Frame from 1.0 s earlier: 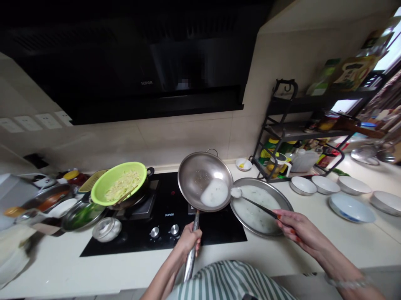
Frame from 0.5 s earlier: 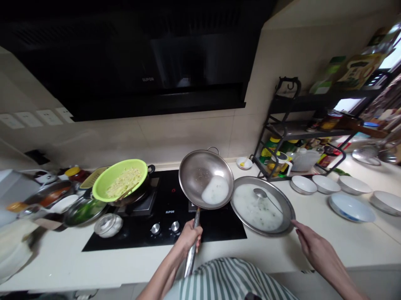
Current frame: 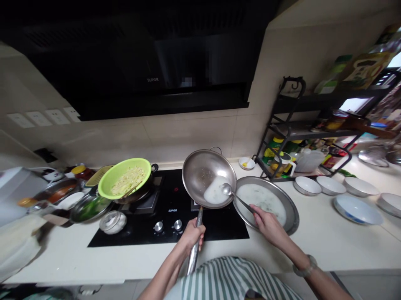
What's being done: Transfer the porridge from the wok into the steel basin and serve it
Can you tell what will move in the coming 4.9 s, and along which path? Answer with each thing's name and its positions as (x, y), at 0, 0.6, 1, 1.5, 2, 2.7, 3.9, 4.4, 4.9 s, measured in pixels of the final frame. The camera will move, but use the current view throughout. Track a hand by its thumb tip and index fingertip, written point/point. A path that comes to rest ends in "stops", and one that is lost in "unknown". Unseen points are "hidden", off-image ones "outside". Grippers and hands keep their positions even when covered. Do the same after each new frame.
metal ladle with dark handle: (256, 197) (230, 186) (218, 172) (241, 187) (240, 196) (244, 200) (255, 195) (230, 184) (240, 193)

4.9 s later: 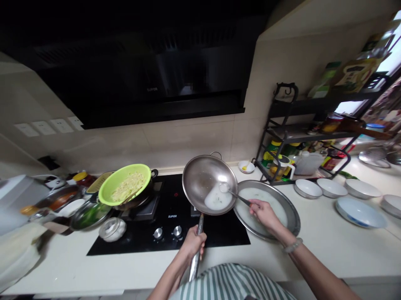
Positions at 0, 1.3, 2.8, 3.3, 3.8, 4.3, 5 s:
metal ladle with dark handle: (239, 197) (279, 214) (236, 202) (241, 206) (243, 209) (259, 209) (287, 201)
right hand: (251, 205)/(246, 202) (299, 231)/(295, 225) (248, 212)/(243, 210) (255, 215)/(252, 211) (258, 219)/(255, 214) (280, 224)/(276, 217) (307, 238)/(299, 224)

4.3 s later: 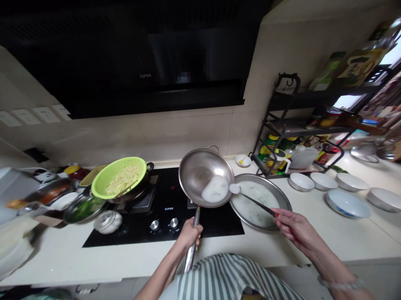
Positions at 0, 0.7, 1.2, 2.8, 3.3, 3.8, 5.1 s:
metal ladle with dark handle: (255, 202) (282, 194) (239, 200) (238, 202) (259, 203) (278, 199) (239, 198)
right hand: (275, 216)/(270, 209) (299, 228)/(292, 215) (255, 215)/(248, 209) (253, 214)/(250, 209) (274, 217)/(272, 211) (293, 227)/(286, 215) (250, 208)/(248, 203)

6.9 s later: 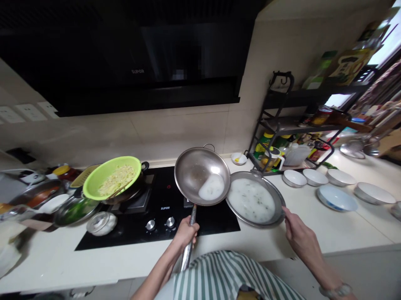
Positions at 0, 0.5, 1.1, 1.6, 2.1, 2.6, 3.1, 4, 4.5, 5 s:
metal ladle with dark handle: (273, 193) (240, 193) (232, 191) (235, 197) (250, 199) (265, 202) (259, 195) (232, 194) (234, 198) (251, 200)
right hand: (285, 220)/(279, 210) (253, 205)/(249, 200) (242, 200)/(239, 196) (247, 206)/(245, 202) unknown

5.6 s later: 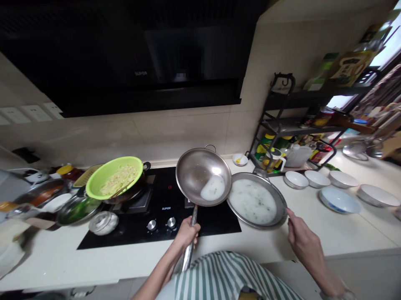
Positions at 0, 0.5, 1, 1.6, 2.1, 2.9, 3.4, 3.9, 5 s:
metal ladle with dark handle: (276, 194) (246, 194) (230, 193) (235, 197) (240, 199) (273, 193) (241, 193) (229, 191) (242, 202)
right hand: (287, 223)/(281, 211) (261, 210)/(257, 204) (240, 201)/(236, 198) (247, 207)/(245, 203) (255, 212)/(253, 206) (288, 222)/(282, 211) (253, 205)/(249, 200) (238, 199)/(236, 195) (256, 214)/(253, 208)

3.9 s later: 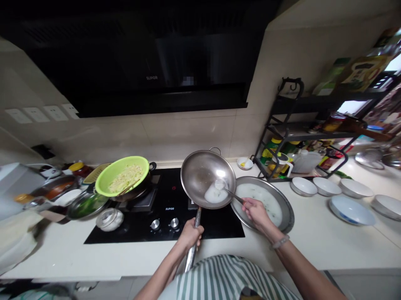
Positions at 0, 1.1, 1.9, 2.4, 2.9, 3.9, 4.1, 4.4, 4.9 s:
metal ladle with dark handle: (234, 195) (246, 206) (281, 210) (275, 209) (239, 197) (238, 202) (239, 202) (241, 203) (271, 207)
right hand: (242, 203)/(240, 200) (261, 219)/(258, 213) (297, 231)/(291, 224) (290, 228)/(286, 222) (248, 207)/(241, 202) (250, 211)/(249, 207) (251, 212)/(249, 208) (256, 214)/(253, 209) (286, 221)/(283, 216)

